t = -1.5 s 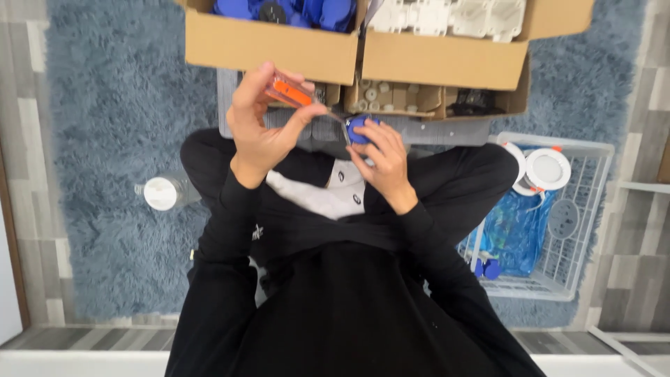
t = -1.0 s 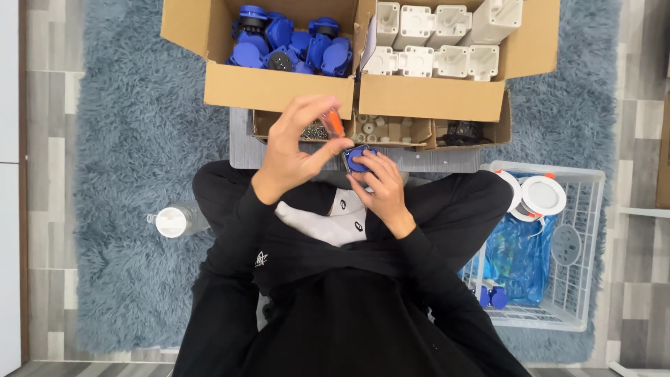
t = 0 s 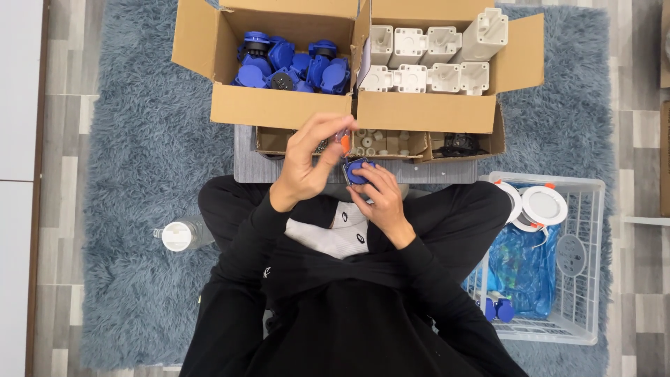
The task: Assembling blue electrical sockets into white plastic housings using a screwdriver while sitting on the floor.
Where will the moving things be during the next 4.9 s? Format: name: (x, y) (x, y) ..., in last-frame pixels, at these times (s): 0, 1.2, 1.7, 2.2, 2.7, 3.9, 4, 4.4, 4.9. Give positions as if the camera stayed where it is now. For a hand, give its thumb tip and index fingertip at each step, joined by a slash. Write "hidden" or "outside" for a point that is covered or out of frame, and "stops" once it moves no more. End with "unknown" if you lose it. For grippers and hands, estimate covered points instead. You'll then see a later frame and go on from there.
left hand: (343, 145)/(353, 119) (348, 143)/(365, 119) (355, 150)/(367, 124) (356, 151)/(362, 121) (346, 146)/(363, 122) (351, 147)/(363, 121) (349, 146)/(362, 121) stops

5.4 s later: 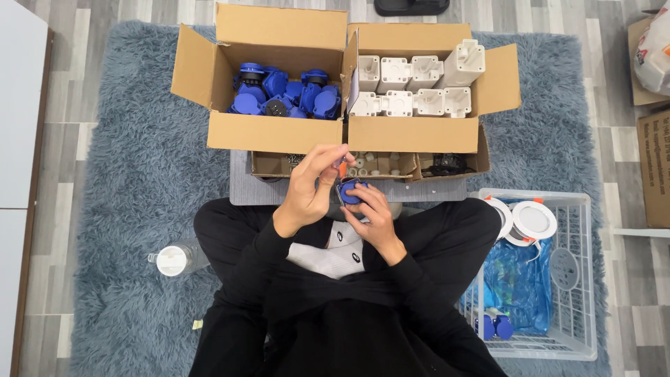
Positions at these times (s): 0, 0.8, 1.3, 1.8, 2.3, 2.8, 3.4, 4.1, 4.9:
orange-handled screwdriver: (342, 170) (344, 171) (345, 170) (346, 168) (344, 169) (349, 170) (341, 177) (329, 189) (371, 301)
left hand: (335, 169)/(350, 147) (355, 178)/(351, 148) (357, 177)/(353, 149) (356, 171)/(353, 145) (341, 164)/(355, 142) (353, 169)/(357, 140) (346, 164)/(339, 129) (337, 174)/(322, 138) (372, 306)/(386, 291)
right hand: (341, 205)/(347, 207) (341, 204)/(346, 206) (342, 204)/(347, 205) (342, 203)/(347, 205) (341, 203)/(347, 205) (342, 203)/(347, 204) (341, 201)/(346, 204) (341, 201)/(347, 203) (341, 196)/(365, 171)

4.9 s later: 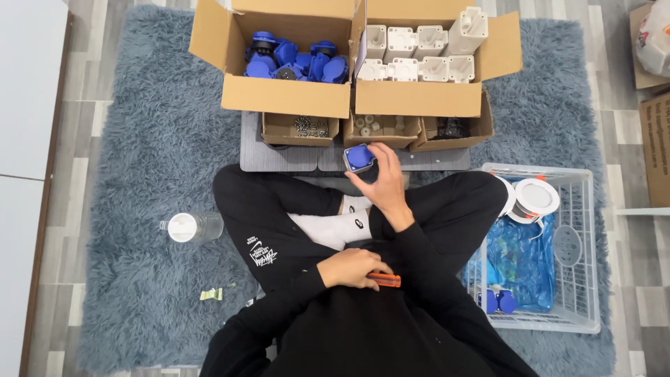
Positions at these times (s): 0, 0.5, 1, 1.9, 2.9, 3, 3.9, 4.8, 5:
blue socket in white housing: (360, 160) (367, 178) (402, 231) (363, 245) stops
left hand: (376, 288)/(390, 274) (364, 287)/(368, 272) (317, 365)/(327, 356) (350, 245)/(358, 223) (360, 262)/(361, 231) (362, 267)/(361, 230) (356, 252)/(360, 230) (360, 263)/(359, 229) (359, 263)/(361, 230)
right hand: (346, 173)/(369, 147) (358, 185)/(377, 162) (401, 243)/(420, 219) (364, 267)/(377, 230) (373, 253)/(373, 225) (372, 253)/(371, 228) (362, 267)/(370, 233) (370, 256)/(373, 227) (368, 261)/(371, 235)

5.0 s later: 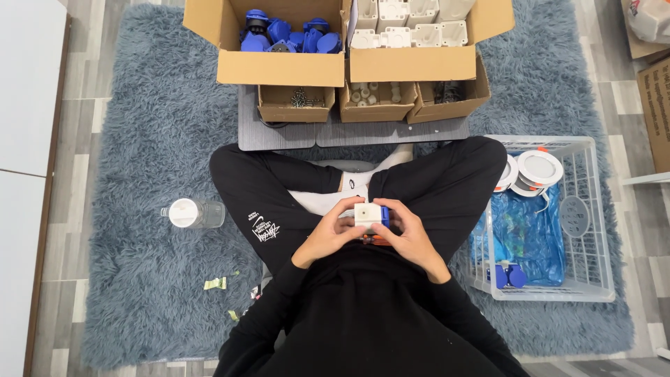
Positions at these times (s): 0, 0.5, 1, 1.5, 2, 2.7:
blue socket in white housing: (371, 216) (372, 220) (373, 220) (377, 221) (419, 225) (533, 272)
left hand: (364, 230)/(364, 199) (370, 242)/(368, 205) (371, 239)/(369, 208) (374, 232)/(373, 204) (383, 240)/(385, 215) (382, 243)/(387, 228)
right hand: (373, 228)/(375, 203) (381, 220)/(378, 203) (377, 228)/(378, 203) (380, 236)/(383, 202) (421, 235)/(425, 210) (529, 278)/(536, 264)

